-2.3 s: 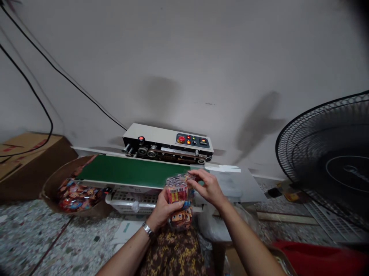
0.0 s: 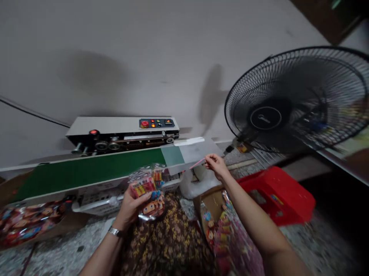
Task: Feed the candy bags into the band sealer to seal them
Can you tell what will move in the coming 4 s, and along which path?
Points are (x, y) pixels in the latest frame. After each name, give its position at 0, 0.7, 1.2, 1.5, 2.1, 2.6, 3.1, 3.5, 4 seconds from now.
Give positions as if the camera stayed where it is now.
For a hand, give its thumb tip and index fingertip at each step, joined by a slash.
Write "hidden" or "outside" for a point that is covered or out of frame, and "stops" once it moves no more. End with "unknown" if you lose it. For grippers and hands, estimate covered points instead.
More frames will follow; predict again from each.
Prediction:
bunch of colorful cartoon candy bags: (148, 193) (167, 188) (158, 179) (153, 181) (152, 178) (153, 176) (150, 178) (151, 176) (154, 171)
orange and blue cartoon candy bag: hidden (176, 175) (178, 157) (180, 152) (160, 154) (160, 154) (160, 154) hidden hidden
yellow and blue cartoon candy bag: hidden hidden hidden hidden hidden (170, 154) (174, 152) (142, 151) (142, 151)
left hand: (150, 194)/(146, 183) (170, 189)/(164, 178) (162, 178)/(156, 170) (155, 180)/(150, 172) (153, 177)/(149, 168) (155, 174)/(150, 166) (152, 175)/(148, 168) (152, 173)/(148, 165) (155, 169)/(151, 162)
right hand: (205, 157)/(206, 159) (199, 180)/(198, 175) (182, 152)/(182, 152) (180, 146)/(182, 144) (165, 148)/(165, 144) (175, 147)/(174, 148) (176, 144)/(175, 146) (158, 158)/(158, 158) (163, 154)/(163, 156)

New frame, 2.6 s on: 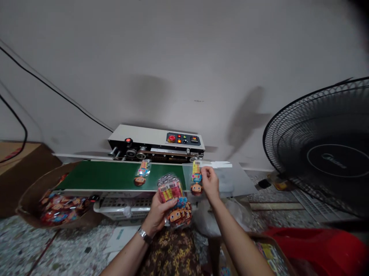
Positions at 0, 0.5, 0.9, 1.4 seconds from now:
yellow and blue cartoon candy bag: (196, 178) (198, 174) (169, 170) (169, 170)
right hand: (203, 170)/(201, 171) (202, 165)/(201, 167) (184, 181)/(183, 181) (190, 178)/(188, 179)

